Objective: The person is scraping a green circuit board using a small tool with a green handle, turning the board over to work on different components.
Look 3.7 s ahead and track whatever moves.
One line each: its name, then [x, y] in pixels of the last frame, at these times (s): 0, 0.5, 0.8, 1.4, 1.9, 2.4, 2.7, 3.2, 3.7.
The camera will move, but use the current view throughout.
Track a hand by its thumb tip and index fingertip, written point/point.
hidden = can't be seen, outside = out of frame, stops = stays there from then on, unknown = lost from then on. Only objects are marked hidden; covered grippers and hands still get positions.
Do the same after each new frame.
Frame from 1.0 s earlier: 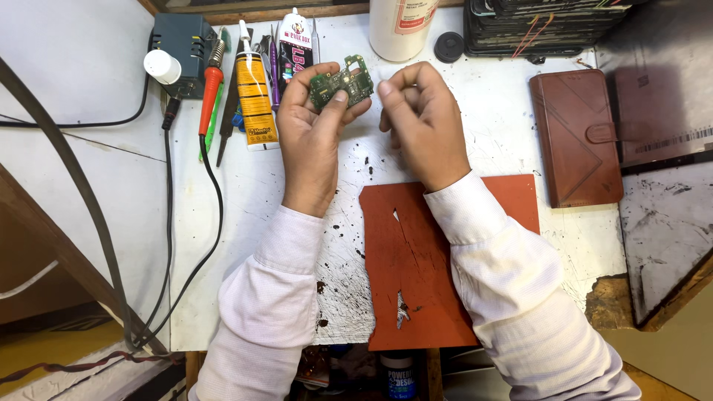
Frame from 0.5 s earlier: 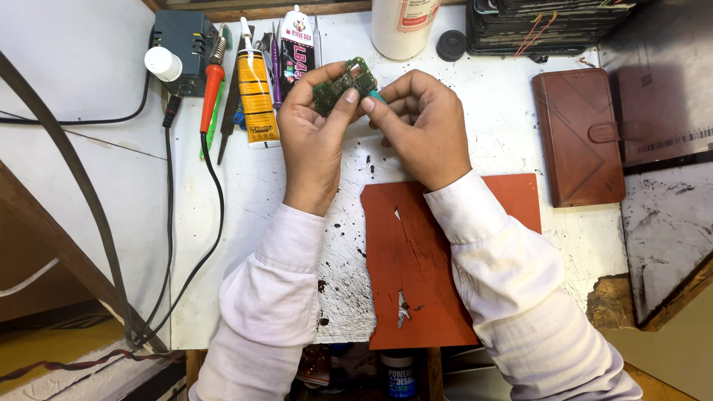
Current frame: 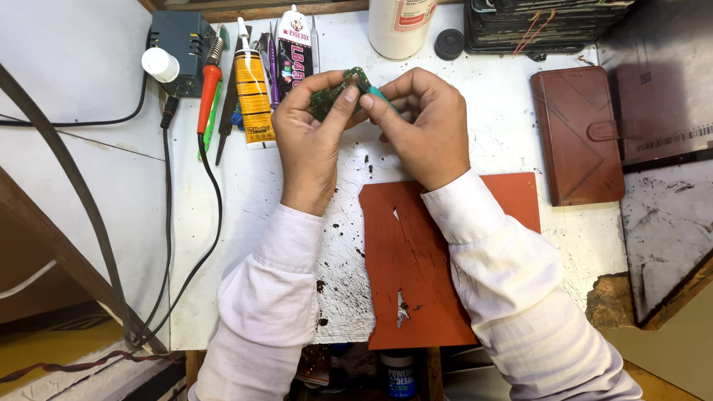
green circuit board: [340, 94] [338, 93] [340, 88] [344, 77] [330, 67] [325, 80] [338, 77] [321, 50] [390, 82]
small green-handled scraping tool: [383, 100] [382, 99] [377, 102] [379, 99] [376, 81] [373, 92] [394, 96] [403, 93] [432, 125]
left hand: [354, 86]/[349, 72] [350, 84]/[346, 74] [330, 77]/[338, 59] [343, 83]/[342, 54] [327, 57]/[329, 30] [322, 79]/[329, 76] [334, 83]/[327, 88] [311, 67]/[318, 53] [355, 92]/[359, 89]
right hand: [367, 99]/[381, 101] [366, 99]/[381, 101] [366, 102]/[377, 104] [373, 106]/[384, 102] [365, 89]/[375, 77] [363, 95]/[370, 80] [384, 71]/[386, 63] [393, 54]/[386, 58] [396, 94]/[403, 96]

